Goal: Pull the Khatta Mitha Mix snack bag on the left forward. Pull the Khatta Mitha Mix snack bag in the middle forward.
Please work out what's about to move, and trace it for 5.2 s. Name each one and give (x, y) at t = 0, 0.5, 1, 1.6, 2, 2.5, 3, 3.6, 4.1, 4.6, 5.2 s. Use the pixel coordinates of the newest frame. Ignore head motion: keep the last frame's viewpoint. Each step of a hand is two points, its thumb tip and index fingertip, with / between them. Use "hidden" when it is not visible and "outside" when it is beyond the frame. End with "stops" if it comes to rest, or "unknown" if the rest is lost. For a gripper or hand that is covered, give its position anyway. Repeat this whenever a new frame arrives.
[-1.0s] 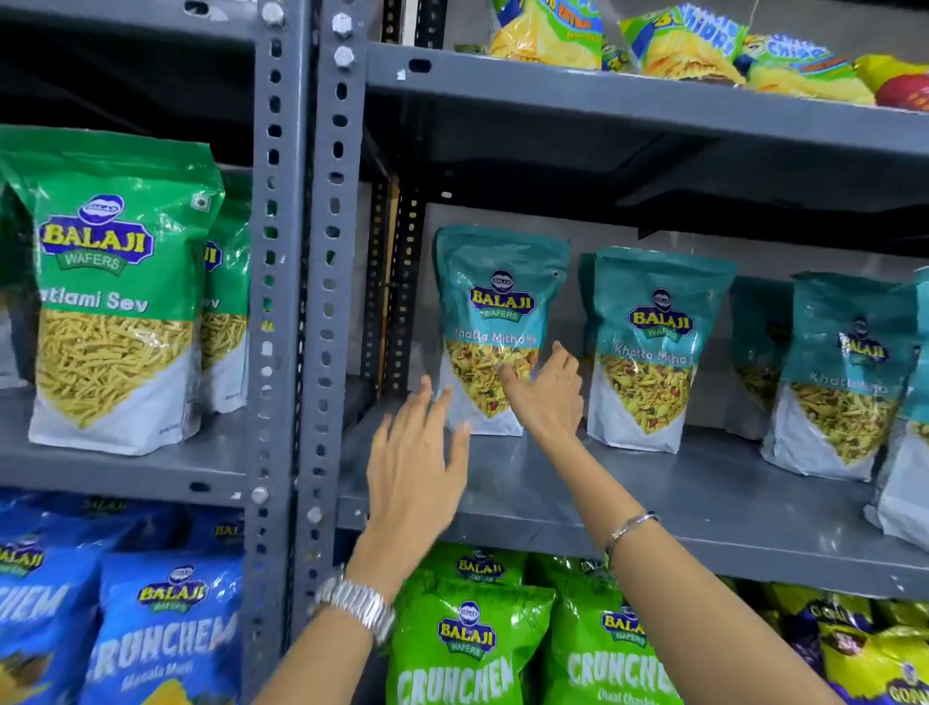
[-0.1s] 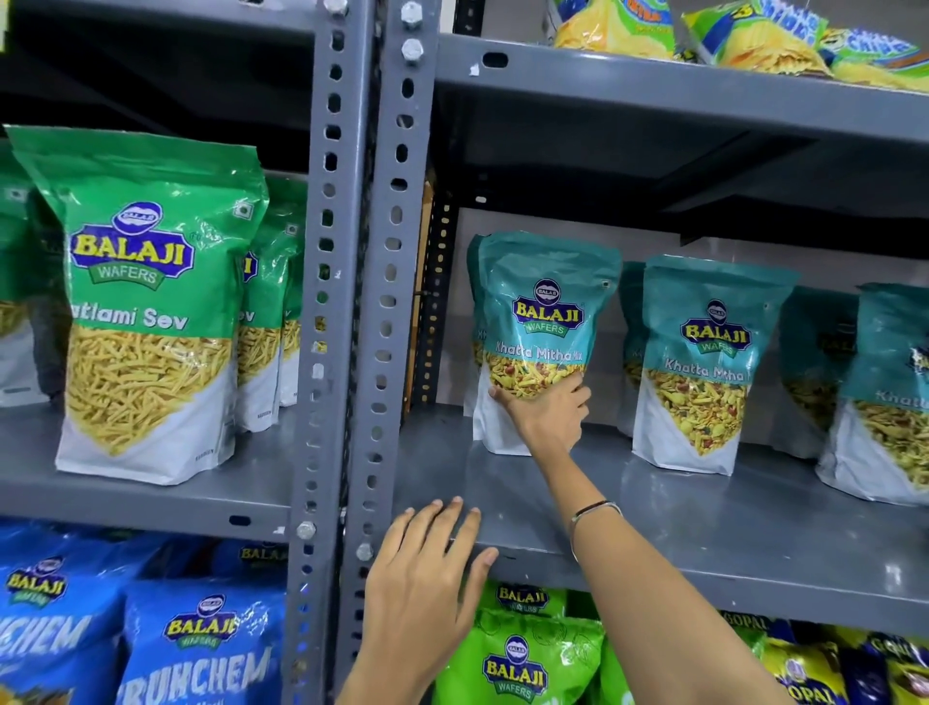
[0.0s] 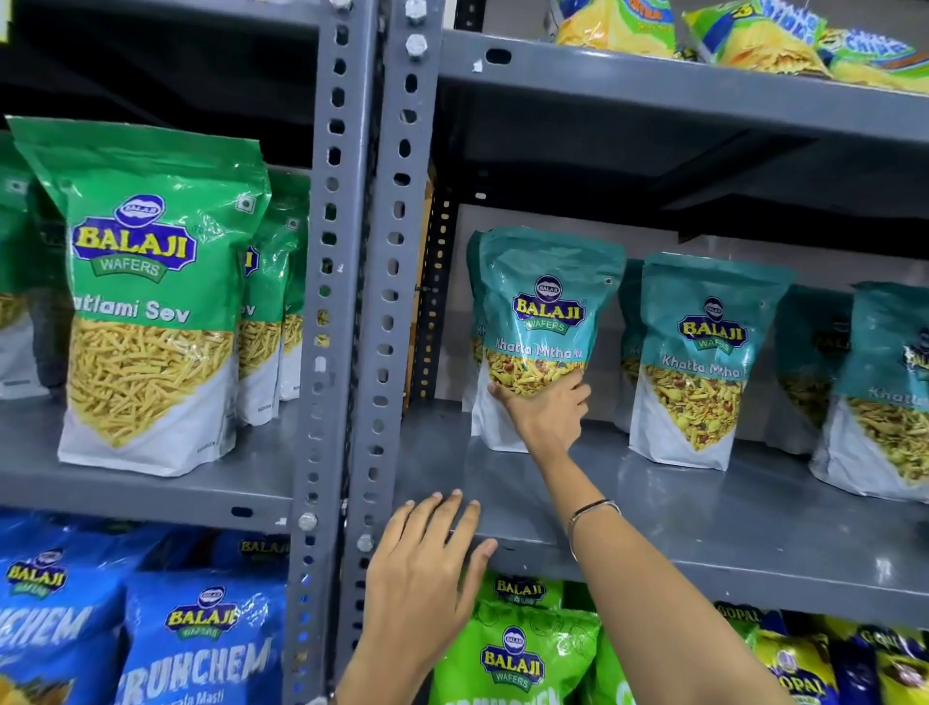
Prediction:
teal Khatta Mitha Mix snack bag: (541, 337) (552, 348) (564, 356) stops
teal Khatta Mitha Mix snack bag: (701, 360) (701, 360) (701, 360) (701, 360) (701, 360) (701, 360) (701, 360) (701, 360) (711, 359) (710, 359) (771, 382)
left hand: (483, 541)/(469, 515) (484, 541)/(465, 516) (485, 544)/(462, 521) (485, 544)/(464, 525) (484, 545)/(464, 525) (484, 544)/(463, 523) (483, 541)/(463, 514) (697, 582)/(687, 534) (700, 565)/(668, 534) (703, 565)/(674, 535) (709, 571)/(674, 544)
right hand: (488, 383)/(576, 373) (488, 400)/(591, 389) (492, 415)/(607, 407) (496, 426)/(614, 419) (498, 427)/(619, 419) (496, 428)/(620, 419) (499, 427)/(627, 417) (745, 395)/(826, 402) (659, 392)/(749, 391) (661, 400)/(742, 393) (705, 437)/(820, 424)

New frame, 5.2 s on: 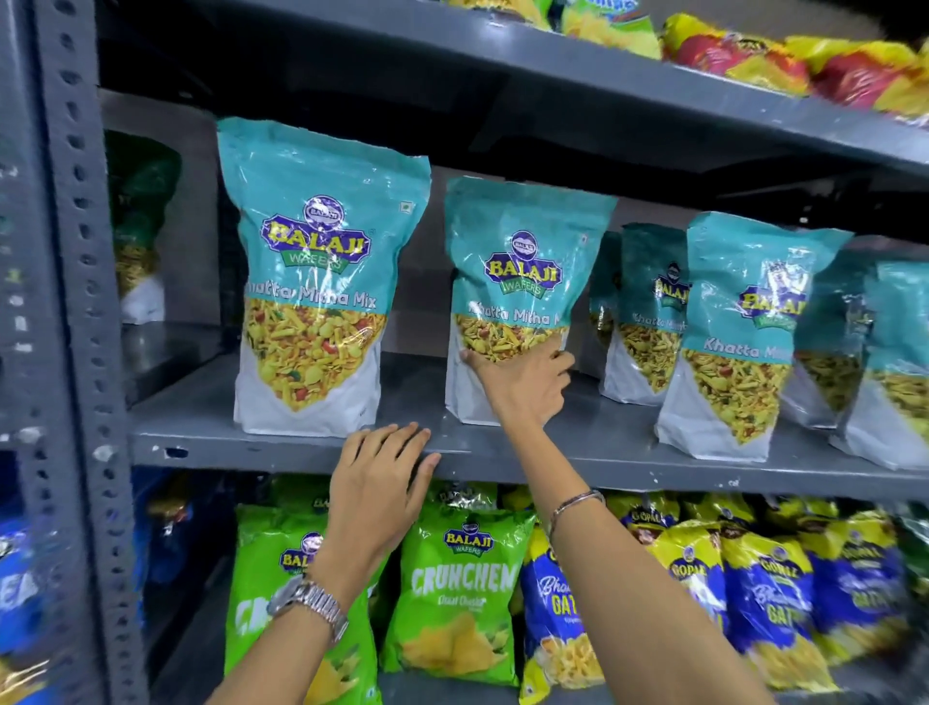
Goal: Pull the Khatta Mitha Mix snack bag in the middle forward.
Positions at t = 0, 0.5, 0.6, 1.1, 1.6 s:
right hand: (459, 350)/(558, 337) (459, 365)/(576, 353) (458, 365)/(578, 351) (470, 380)/(577, 352) (463, 374)/(564, 348)

